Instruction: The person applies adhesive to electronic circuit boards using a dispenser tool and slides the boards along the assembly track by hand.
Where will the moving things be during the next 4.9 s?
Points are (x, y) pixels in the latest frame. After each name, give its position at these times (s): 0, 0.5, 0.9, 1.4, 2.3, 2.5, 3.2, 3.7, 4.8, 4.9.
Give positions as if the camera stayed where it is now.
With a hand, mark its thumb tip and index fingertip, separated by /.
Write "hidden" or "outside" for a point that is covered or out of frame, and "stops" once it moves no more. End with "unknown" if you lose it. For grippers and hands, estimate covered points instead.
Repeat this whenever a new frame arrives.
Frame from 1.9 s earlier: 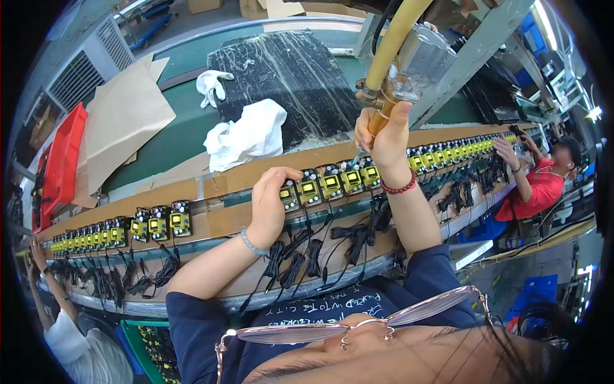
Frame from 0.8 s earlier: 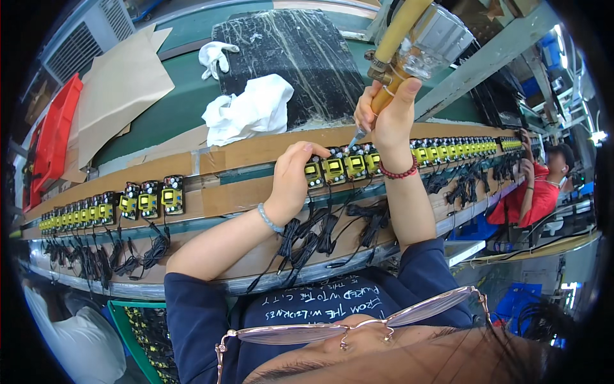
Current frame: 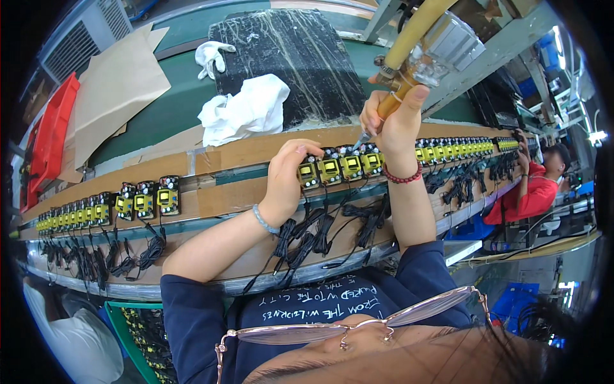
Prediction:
adhesive dispenser with brass barrel and yellow hose: (410, 79) (418, 83) (396, 72) (380, 72) (396, 75) (389, 79) (389, 68) (370, 68) (388, 73) (383, 75)
left hand: (299, 148)/(317, 155) (296, 146)/(317, 151) (292, 146)/(317, 146) (291, 146)/(319, 144) (312, 145)/(320, 151) (290, 138)/(315, 135) (281, 140)/(314, 129) stops
right hand: (431, 91)/(370, 83) (443, 97)/(374, 81) (425, 88)/(345, 72) (408, 86)/(347, 95) (423, 86)/(352, 80) (419, 92)/(355, 95) (420, 86)/(328, 69) (399, 86)/(326, 94) (420, 91)/(332, 81) (415, 92)/(332, 88)

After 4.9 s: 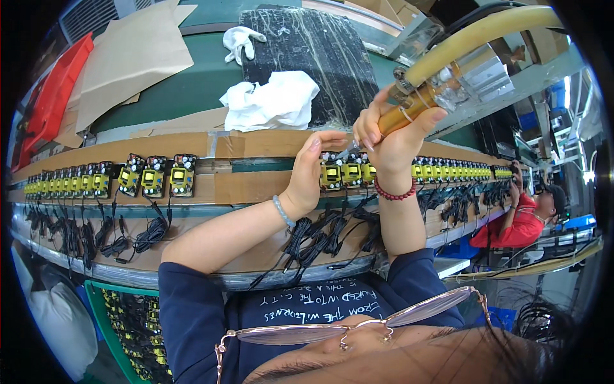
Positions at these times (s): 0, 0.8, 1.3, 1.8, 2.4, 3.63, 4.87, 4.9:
adhesive dispenser with brass barrel and yellow hose: (425, 97) (457, 127) (418, 139) (416, 134) (412, 146) (433, 136) (433, 129) (433, 130)
left hand: (315, 139)/(343, 136) (325, 196)/(328, 169) (312, 199)/(325, 172) (310, 199)/(329, 171) (306, 201)/(329, 173) (343, 202)/(353, 174) (359, 193)/(365, 166) (359, 193)/(365, 166)
right hand: (451, 118)/(374, 98) (485, 150)/(393, 104) (447, 167)/(343, 128) (447, 162)/(349, 134) (415, 162)/(348, 155) (450, 164)/(379, 124) (448, 146)/(390, 129) (449, 146)/(390, 129)

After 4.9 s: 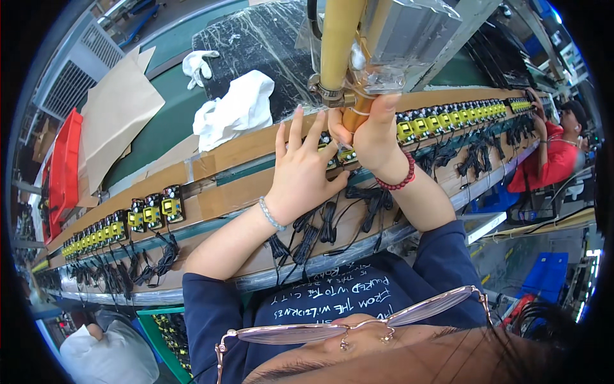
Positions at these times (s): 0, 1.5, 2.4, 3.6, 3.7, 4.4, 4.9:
adhesive dispenser with brass barrel and yellow hose: (369, 79) (400, 73) (411, 76) (427, 75) (426, 74) (430, 79) (445, 69)
left hand: (341, 173)/(338, 142) (358, 168)/(359, 135) (348, 167)/(357, 139) (382, 160)/(379, 132) (378, 161)/(379, 133) (373, 161)/(377, 134) (377, 160)/(382, 127)
right hand: (389, 91)/(326, 99) (420, 88)/(351, 89) (424, 90)/(362, 94) (444, 88)/(389, 94) (443, 87)/(387, 95) (450, 94)/(391, 100) (465, 83)/(413, 97)

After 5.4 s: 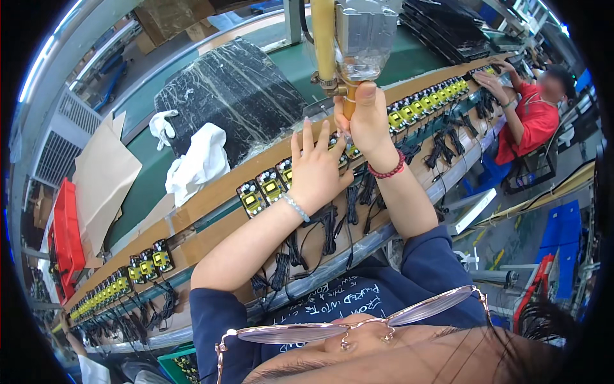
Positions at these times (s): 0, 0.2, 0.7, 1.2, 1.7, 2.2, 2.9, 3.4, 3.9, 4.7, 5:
adhesive dispenser with brass barrel and yellow hose: (358, 73) (360, 74) (361, 81) (358, 76) (386, 68) (385, 66) (390, 66) (399, 68) (405, 61) stops
left hand: (348, 171)/(343, 139) (347, 171)/(344, 140) (348, 172)/(343, 142) (350, 169)/(346, 133) (371, 159)/(359, 124) (367, 159)/(358, 126) (363, 160)/(359, 123) (363, 161)/(360, 123) (393, 141)/(376, 109) (381, 153)/(374, 115) (381, 153)/(374, 117)
right hand: (369, 82)/(335, 97) (369, 83)/(334, 97) (374, 89)/(336, 100) (376, 82)/(339, 97) (401, 72)/(363, 89) (411, 73)/(362, 88) (405, 74)/(368, 94) (415, 75)/(372, 85) (420, 67)/(384, 87) (411, 68)/(378, 82) (417, 69)/(378, 83)

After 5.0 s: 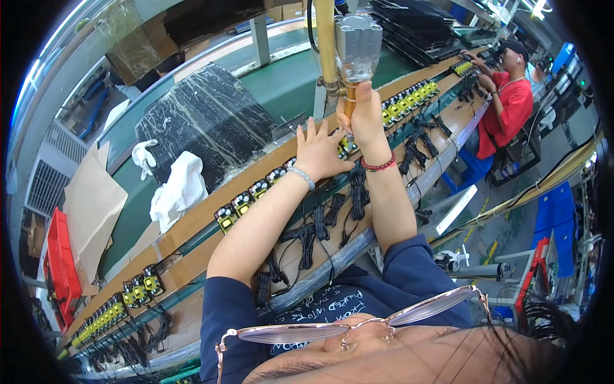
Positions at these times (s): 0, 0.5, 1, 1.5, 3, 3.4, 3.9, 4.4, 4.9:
adhesive dispenser with brass barrel and yellow hose: (355, 77) (354, 75) (268, 74) (208, 130) (208, 130) (208, 130) (208, 130) (208, 130) (211, 122)
long row of yellow circuit boards with cables: (352, 143) (352, 143) (352, 143) (331, 158) (386, 95) stops
short row of yellow circuit boards with cables: (110, 313) (110, 313) (110, 313) (110, 313) (116, 310) (143, 289) (209, 238) (222, 226) (228, 227)
left hand: (351, 166)/(341, 131) (351, 163)/(341, 128) (208, 174)/(202, 163) (166, 247)/(159, 230) (93, 303)/(88, 302) (101, 293)/(101, 293) (161, 266)/(151, 259) (164, 252)/(165, 263) (184, 247)/(187, 260)
right hand: (370, 81)/(337, 99) (369, 80)/(339, 97) (254, 102)/(265, 82) (216, 272)/(226, 253) (332, 170)/(335, 168) (302, 203)/(307, 195) (305, 150)/(295, 152) (286, 143)/(283, 123) (232, 135)/(207, 142)

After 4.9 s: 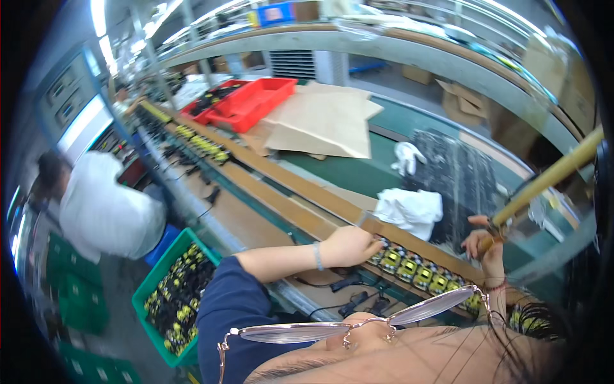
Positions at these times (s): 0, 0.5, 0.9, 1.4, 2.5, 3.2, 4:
adhesive dispenser with brass barrel and yellow hose: (508, 228) (544, 249) (538, 251) (544, 249) (550, 248) (548, 249) (533, 245)
short row of yellow circuit boards with cables: (423, 275) (434, 275) stops
left hand: (382, 243)/(364, 248) (368, 245)/(353, 244) (361, 240)/(349, 240) (359, 238)/(347, 239) (363, 240)/(350, 241) (365, 241)/(352, 242) (369, 243)/(356, 244)
right hand: (500, 243)/(472, 219) (545, 267)/(521, 236) (538, 260)/(516, 251) (542, 257)/(519, 258) (551, 260)/(524, 256) (551, 264)/(526, 257) (543, 262)/(515, 242)

